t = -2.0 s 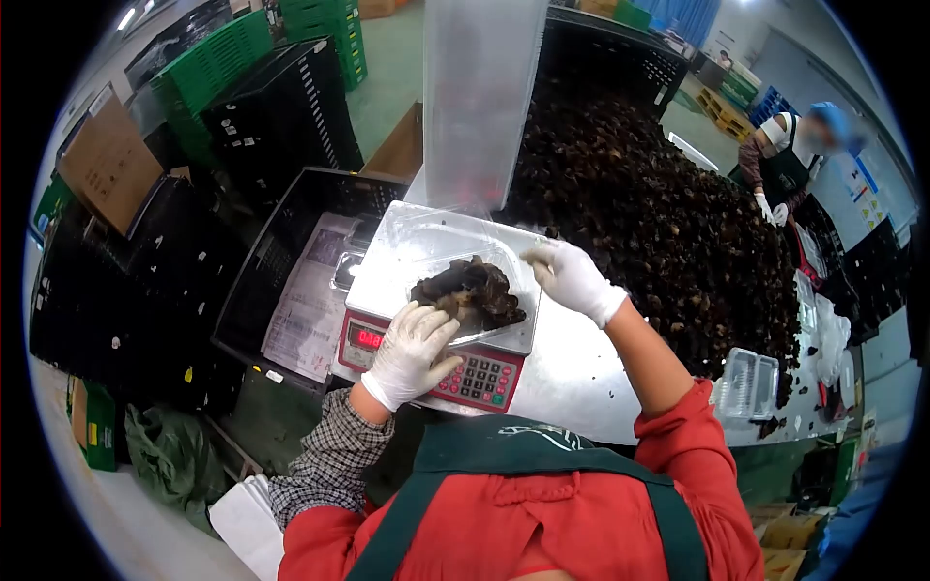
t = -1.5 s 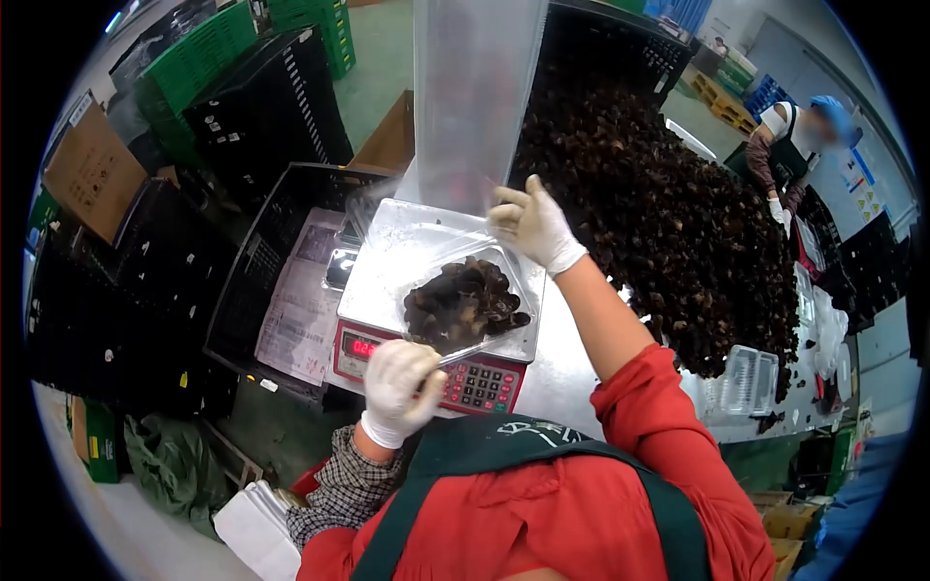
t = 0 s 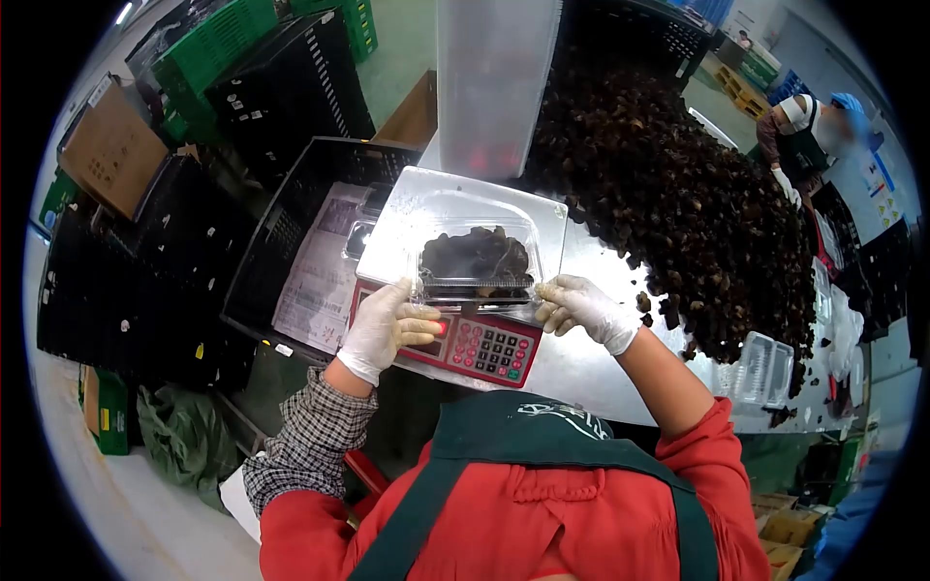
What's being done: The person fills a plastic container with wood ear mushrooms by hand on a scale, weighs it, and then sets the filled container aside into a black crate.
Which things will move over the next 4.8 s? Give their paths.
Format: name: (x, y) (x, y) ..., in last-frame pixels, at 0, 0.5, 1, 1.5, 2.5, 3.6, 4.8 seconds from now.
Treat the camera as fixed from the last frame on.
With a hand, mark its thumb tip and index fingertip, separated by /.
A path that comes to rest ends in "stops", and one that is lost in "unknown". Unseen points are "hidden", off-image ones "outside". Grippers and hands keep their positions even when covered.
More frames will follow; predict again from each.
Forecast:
clear plastic clamshell container: (475, 267) (473, 266) (473, 261) (482, 267) (302, 255) hidden hidden
clear plastic clamshell container: (764, 370) (764, 370) (764, 370) (764, 370) (764, 370) (772, 369) (650, 235)
left hand: (405, 276)/(420, 291) (412, 282)/(419, 297) (421, 294)/(419, 298) (428, 296)/(426, 298) (303, 258)/(302, 254) (319, 194)/(322, 191) (637, 319)/(658, 300)
right hand: (537, 284)/(539, 300) (544, 306)/(553, 307) (460, 333)/(458, 308) (555, 297)/(550, 308) (581, 229)/(578, 218) (741, 390)/(747, 387) (672, 327)/(676, 307)

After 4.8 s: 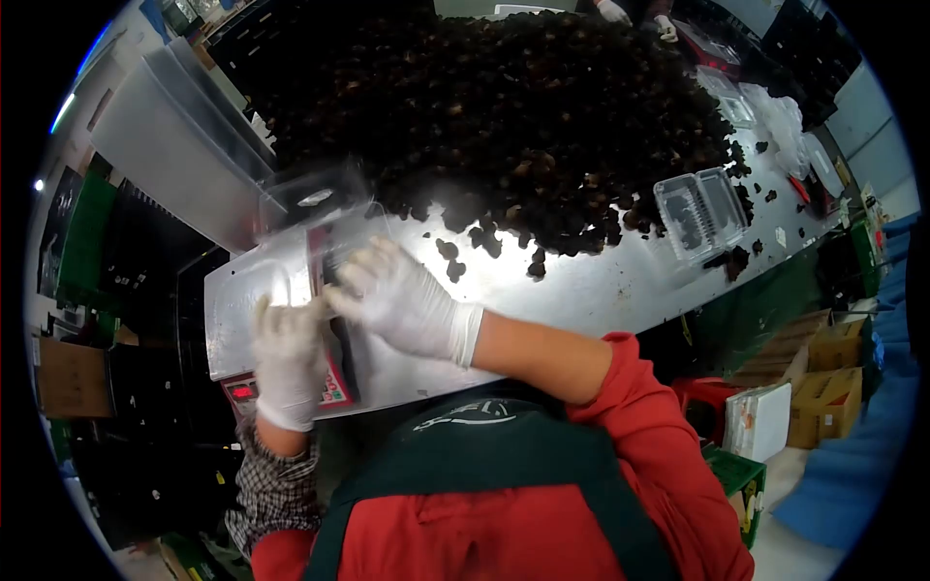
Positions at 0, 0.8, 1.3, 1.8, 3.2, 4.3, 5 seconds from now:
clear plastic clamshell container: (312, 225) (246, 331) stops
left hand: (312, 328)/(317, 298) (452, 275)/(446, 241) (365, 264)/(364, 255) (357, 355)/(358, 344) (500, 257)/(502, 235) (428, 295)/(418, 274) (427, 295)/(412, 274)
right hand: (364, 307)/(340, 290) (557, 244)/(557, 243) (495, 318)/(494, 283) (446, 333)/(450, 292) (547, 319)/(575, 287) (439, 283)/(441, 249) (426, 279)/(424, 251)

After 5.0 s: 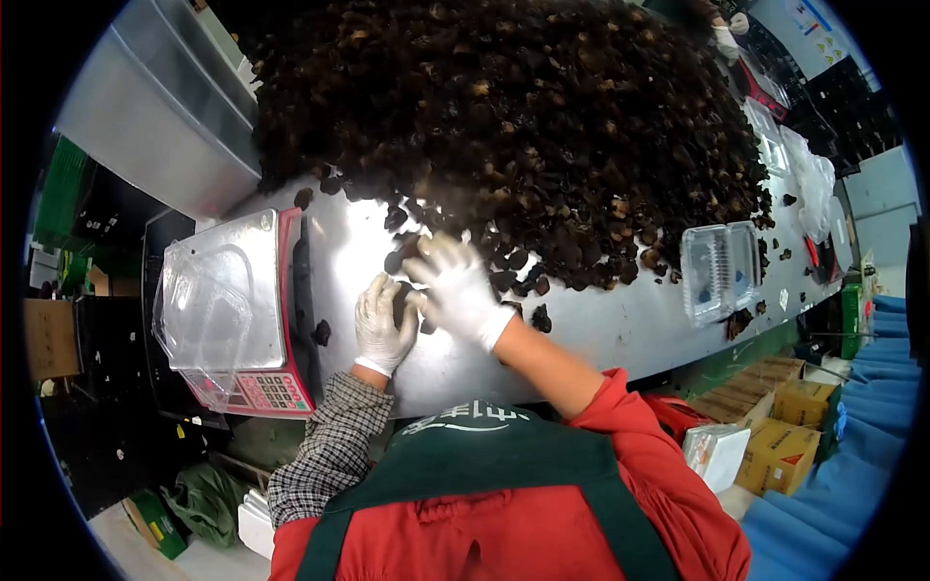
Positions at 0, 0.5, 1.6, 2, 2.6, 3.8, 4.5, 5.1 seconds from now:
small clump of wood ear mushrooms: hidden (412, 287) (412, 287) (412, 287) (419, 285) (450, 385) (491, 388) (563, 385)
left hand: (409, 309)/(395, 285) (375, 355)/(339, 328) (434, 402)/(432, 395) (392, 369)/(387, 363) (408, 275)/(398, 258) (434, 393)/(451, 383) (468, 398)/(493, 393) (470, 370)/(477, 386)
right hand: (411, 298)/(413, 262) (483, 338)/(469, 321) (572, 349)/(577, 334) (421, 285)/(417, 276) (542, 324)/(541, 329) (553, 433)/(550, 420) (494, 446)/(503, 412) (583, 411)/(576, 391)

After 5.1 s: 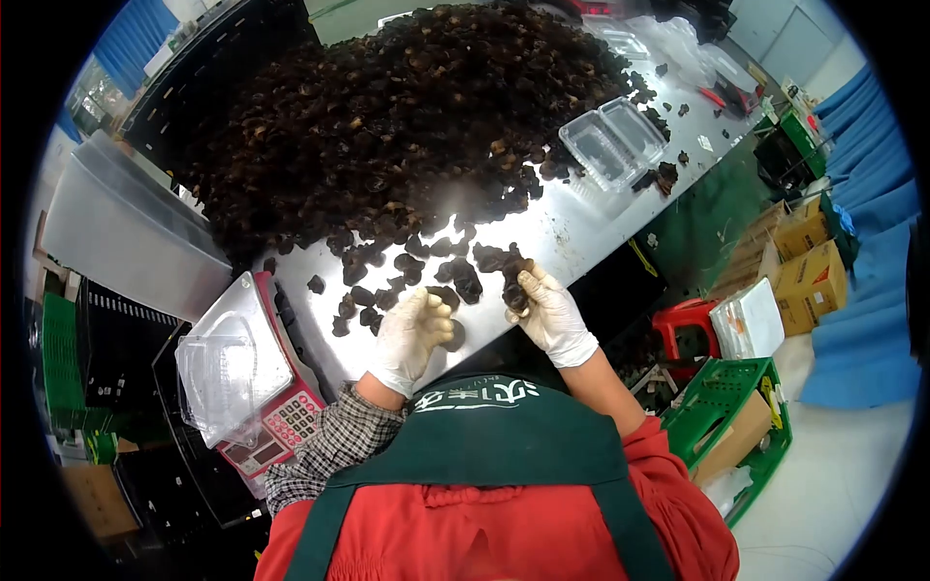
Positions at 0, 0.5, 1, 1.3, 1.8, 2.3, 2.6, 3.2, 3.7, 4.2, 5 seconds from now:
left hand: (420, 289)/(433, 301) (456, 348)/(441, 311) (404, 349)/(352, 310) (411, 353)/(351, 309) (409, 352)/(349, 307) (409, 353)/(345, 309) (410, 354)/(349, 308) (409, 353)/(348, 308) (407, 352)/(347, 307) (414, 344)/(365, 301) (393, 261)/(389, 260)
right hand: (524, 273)/(509, 262) (514, 302)/(507, 281) (479, 261)/(463, 234) (404, 284)/(377, 269) (376, 286)/(355, 284) (389, 177)/(389, 175) (551, 201)/(547, 200) (446, 289)/(418, 281) (426, 217)/(422, 212) (524, 178)/(523, 174) (453, 271)/(452, 270)

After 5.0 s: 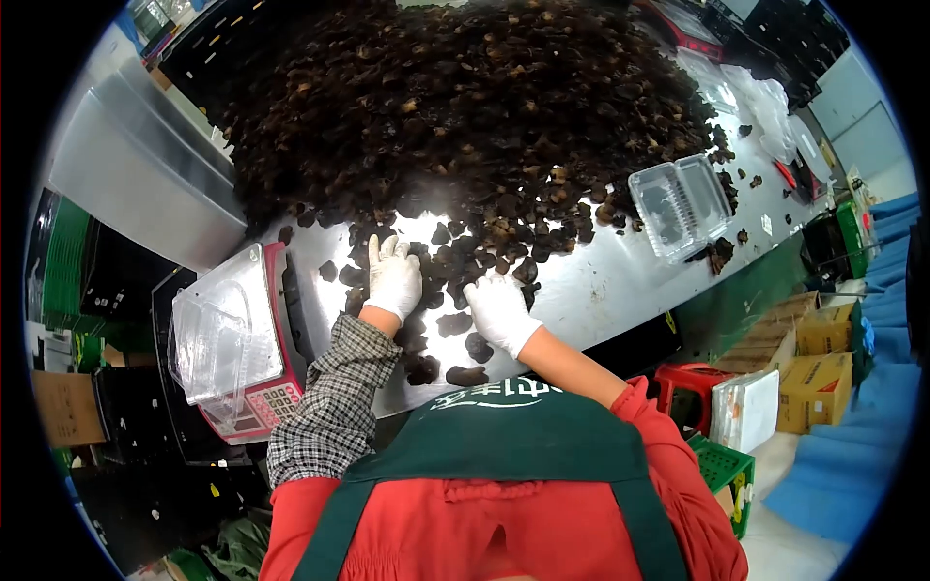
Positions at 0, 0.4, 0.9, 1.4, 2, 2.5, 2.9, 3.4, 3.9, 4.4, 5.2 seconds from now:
left hand: (414, 271)/(410, 268) (537, 292)/(539, 291) (393, 324)/(377, 307) (392, 352)/(347, 329) (391, 351)/(348, 328) (390, 351)/(346, 330) (391, 351)/(350, 328) (390, 351)/(347, 330) stops
right hand: (475, 302)/(474, 298) (624, 313)/(626, 308) (493, 318)/(477, 300) (486, 282)/(469, 269) (531, 193)/(532, 191) (499, 189)/(497, 185) (667, 292)/(669, 274) (567, 235)/(561, 229) (481, 221)/(475, 213) (621, 298)/(634, 298) (390, 220)/(383, 216)

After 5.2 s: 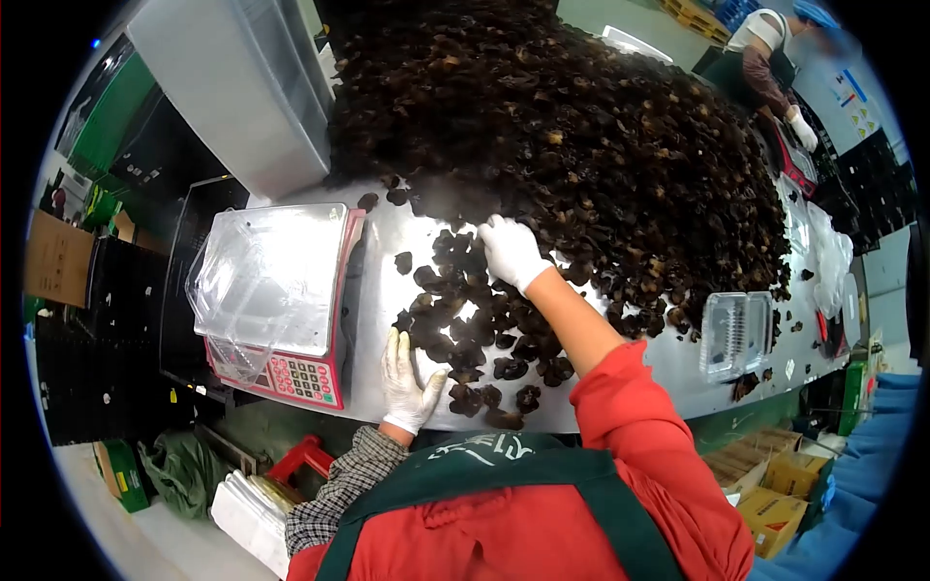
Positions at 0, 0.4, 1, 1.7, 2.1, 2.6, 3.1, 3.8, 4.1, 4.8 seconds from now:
handful of wood ear mushrooms: (472, 317) (472, 317) (488, 324) (487, 338) (489, 335) (499, 349) (513, 339) (190, 297) (245, 309) (225, 329)
left hand: (446, 372)/(403, 335) (456, 344)/(421, 300) (451, 329)/(448, 321) (420, 357)/(376, 311) (444, 349)/(408, 290) (467, 408)/(478, 330) (504, 358)/(517, 315) (202, 316)/(205, 269) (265, 330)/(223, 279) (146, 336)/(146, 318)
right hand: (490, 241)/(484, 232) (662, 343)/(657, 334) (532, 336)/(547, 304) (562, 383)/(592, 348) (532, 358)/(572, 312) (512, 403)/(532, 342) (519, 353)/(525, 317) (210, 303)/(209, 267) (241, 282)/(240, 254) (294, 246)/(284, 238)

